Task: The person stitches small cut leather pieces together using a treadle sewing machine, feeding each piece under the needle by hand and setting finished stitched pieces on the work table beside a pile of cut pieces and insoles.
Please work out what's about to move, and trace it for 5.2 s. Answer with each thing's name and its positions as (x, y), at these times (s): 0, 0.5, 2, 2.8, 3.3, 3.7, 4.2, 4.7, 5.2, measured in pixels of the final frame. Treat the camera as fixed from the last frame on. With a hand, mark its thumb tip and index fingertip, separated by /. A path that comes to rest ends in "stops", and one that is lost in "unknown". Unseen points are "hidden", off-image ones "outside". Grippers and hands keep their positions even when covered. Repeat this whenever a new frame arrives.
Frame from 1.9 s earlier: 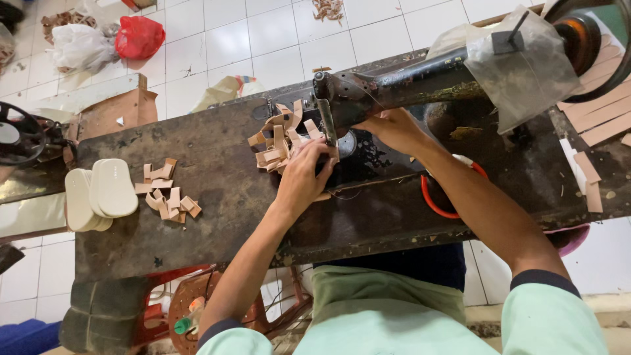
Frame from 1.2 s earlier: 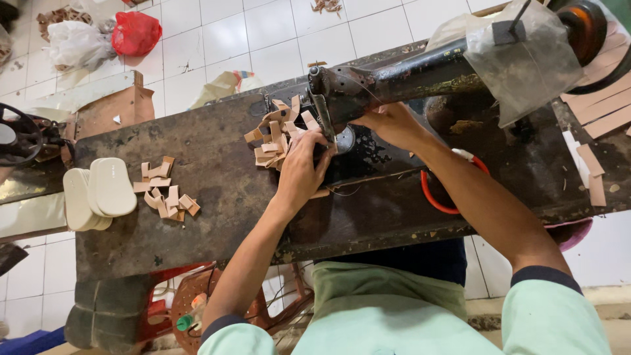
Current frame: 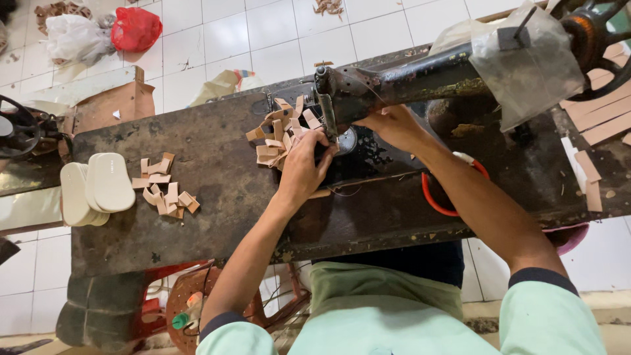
black sewing machine handwheel: (590, 39) (590, 39) (590, 39) (590, 39) (590, 39) (590, 39) (590, 39) (579, 33) (593, 44)
left hand: (333, 150)/(323, 140) (333, 160)/(335, 145) (326, 150)/(320, 138) (332, 141)/(323, 132) (336, 140)/(329, 134) (336, 142)/(329, 135) (336, 141)/(323, 138) stops
right hand: (356, 121)/(354, 118) (349, 116)/(347, 63) (588, 104)/(617, 101) (363, 54)/(338, 57) (352, 107)/(341, 103) (360, 120)/(367, 123) outside outside outside

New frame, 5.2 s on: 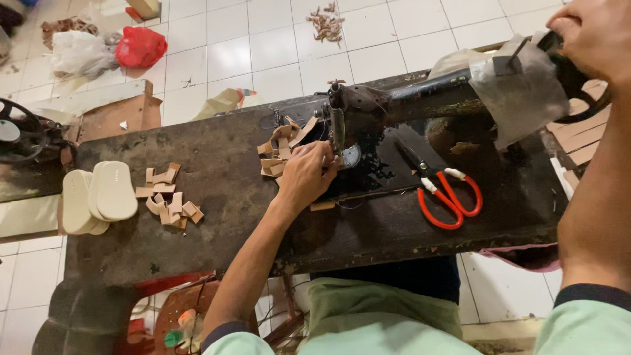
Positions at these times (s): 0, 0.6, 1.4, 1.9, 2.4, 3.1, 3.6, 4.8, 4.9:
small tan leather strip: (335, 161) (336, 160) (333, 160) (332, 157) (323, 140) stops
left hand: (336, 163)/(328, 157) (335, 164)/(326, 155) (333, 163)/(327, 155) (329, 159)/(323, 151) (212, 158)/(208, 149) (329, 172)/(328, 160) (344, 178)/(343, 162) (338, 177)/(333, 168) (338, 177)/(335, 168)

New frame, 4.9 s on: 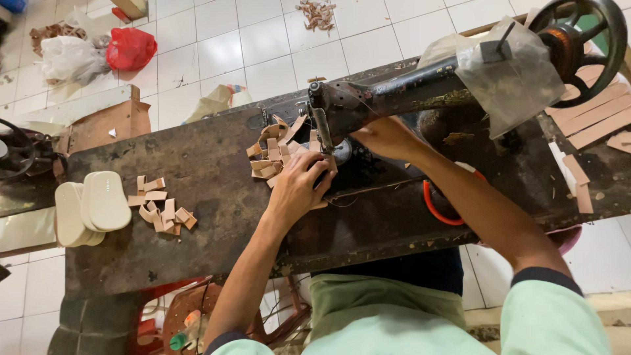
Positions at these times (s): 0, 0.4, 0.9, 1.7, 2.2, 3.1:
black sewing machine handwheel: (576, 52) (576, 52) (561, 62) (576, 55) (562, 52) (580, 51)
right hand: (352, 134)/(355, 138) (517, 94)/(507, 92) (590, 29)/(586, 30) (337, 87)/(330, 72) (562, 56)/(558, 55) (376, 145)/(372, 133)

